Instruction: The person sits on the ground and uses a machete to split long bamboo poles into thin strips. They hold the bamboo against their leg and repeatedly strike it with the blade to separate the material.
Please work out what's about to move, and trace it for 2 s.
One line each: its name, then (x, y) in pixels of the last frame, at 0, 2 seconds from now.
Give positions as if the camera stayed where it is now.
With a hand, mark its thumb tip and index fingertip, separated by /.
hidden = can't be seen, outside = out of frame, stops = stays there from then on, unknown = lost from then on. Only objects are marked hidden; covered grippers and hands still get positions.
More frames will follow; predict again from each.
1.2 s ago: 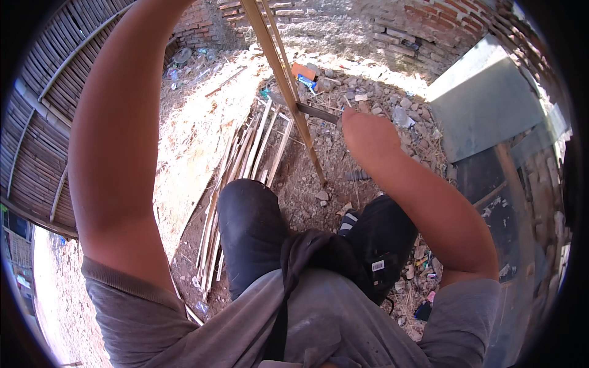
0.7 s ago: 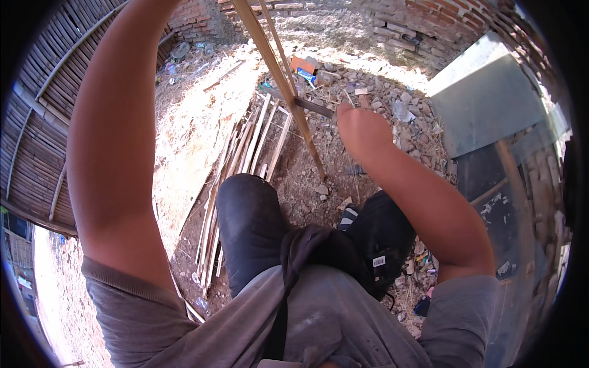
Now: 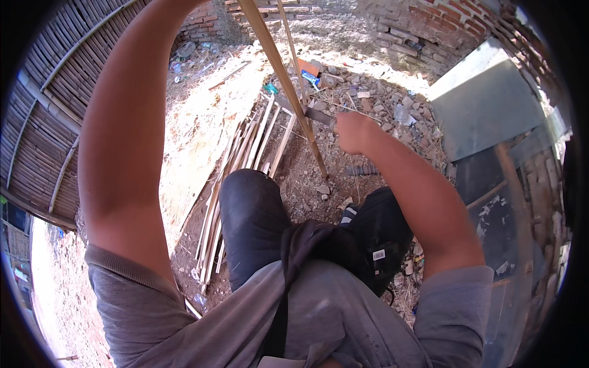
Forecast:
machete with wooden handle: (318, 116) (322, 132)
long flat bamboo slat: (278, 64) (291, 71)
thin bamboo sliver: (292, 48) (304, 70)
right hand: (347, 133)/(345, 129) (342, 157)/(342, 151)

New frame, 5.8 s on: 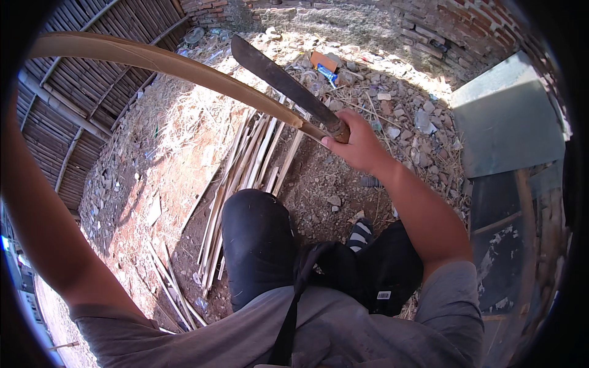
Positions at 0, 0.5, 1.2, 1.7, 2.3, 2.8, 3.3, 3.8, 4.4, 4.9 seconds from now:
machete with wooden handle: (294, 90) (332, 49) (469, 16) (288, 170) (306, 163) (283, 187) (281, 190) (281, 193) (329, 131) (343, 122)
long flat bamboo slat: (170, 63) (262, 24) (345, 23) (281, 154) (303, 166) (295, 167) (300, 169) (305, 166) (309, 175) (305, 170)
right hand: (326, 138)/(330, 122) (329, 119)/(335, 106) (431, 53)/(439, 63) (329, 178)/(335, 167) (351, 182)/(350, 172) (331, 195)/(331, 186) (328, 195)/(328, 186) (332, 188)/(331, 180) (364, 164)/(368, 155) (373, 162)/(372, 155)

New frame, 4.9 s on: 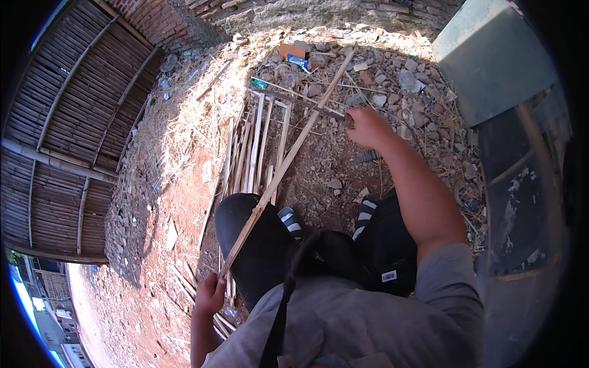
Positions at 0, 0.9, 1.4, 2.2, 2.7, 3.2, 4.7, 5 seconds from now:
machete with wooden handle: (306, 104) (318, 99) (323, 103) (340, 94) (311, 124) (366, 74) (296, 128) (286, 150)
long flat bamboo slat: (287, 162) (284, 171) (275, 174) (273, 184) (281, 184) (274, 165) (290, 167) (290, 167)
left hand: (223, 279)/(217, 288) (204, 292)/(196, 297) (192, 294)/(186, 298) (193, 298)/(187, 302) (194, 295)/(187, 301) (207, 289)/(200, 296) (240, 274)/(226, 278) (242, 274)/(228, 277)
right hand: (348, 134)/(346, 127) (364, 125)/(363, 117) (368, 124)/(366, 117) (373, 120)/(374, 112) (362, 128)/(359, 120) (374, 112)/(380, 106) (341, 144)/(338, 135) (335, 157)/(333, 149)

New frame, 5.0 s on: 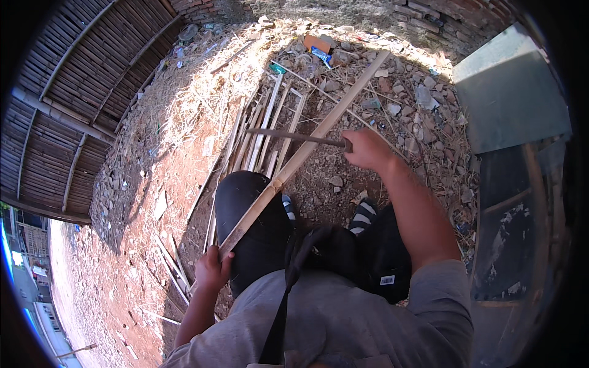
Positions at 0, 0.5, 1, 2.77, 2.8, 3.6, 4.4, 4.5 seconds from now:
machete with wooden handle: (302, 137) (315, 120) (322, 112) (312, 113) (310, 113) (312, 122) (326, 108) (313, 113)
left hand: (233, 254)/(218, 256) (232, 255)/(216, 257) (224, 249)/(213, 257) stops
right hand: (349, 154)/(348, 146) (356, 143)/(355, 137) stops

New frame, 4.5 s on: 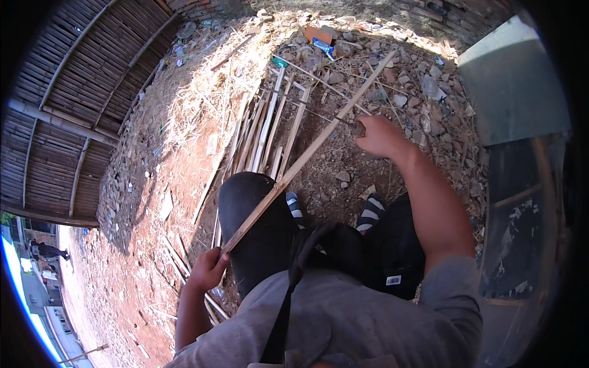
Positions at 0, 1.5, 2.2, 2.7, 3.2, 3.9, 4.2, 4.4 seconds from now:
machete with wooden handle: (315, 109) (292, 155) (299, 132) (288, 157) (289, 160) (328, 103) (370, 67) (386, 60)
right hand: (359, 140)/(360, 131) (349, 159)/(348, 155) (351, 151)/(348, 142) (341, 160)/(341, 148) (346, 157)/(344, 146) (363, 132)/(366, 124) (369, 119)/(373, 117) (372, 110)/(372, 110)

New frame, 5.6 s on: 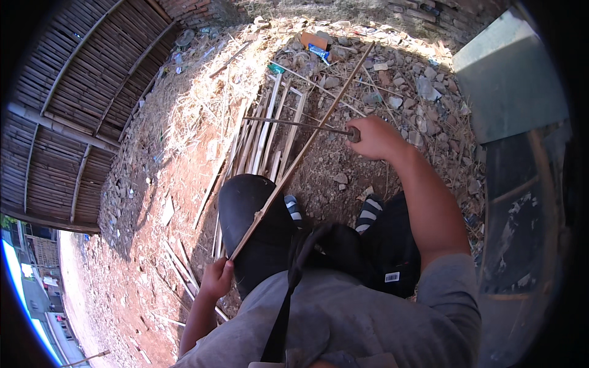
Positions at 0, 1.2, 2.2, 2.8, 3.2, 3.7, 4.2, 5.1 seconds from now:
machete with wooden handle: (304, 125) (331, 95) (325, 109) (314, 131) (307, 136) (319, 112) (319, 111) (304, 136)
left hand: (231, 260)/(228, 272) (232, 259)/(226, 270) (233, 262)/(224, 273) (236, 259)/(228, 267) (234, 261)/(225, 271) (238, 259)/(227, 267) (236, 261)/(224, 269) (225, 260)/(215, 268)
right hand: (350, 141)/(353, 133) (371, 128)/(370, 124) (375, 133)/(371, 128) (363, 152)/(362, 143) (364, 145)/(363, 134) (364, 136)/(359, 128) (371, 140)/(369, 136) (354, 152)/(357, 144)

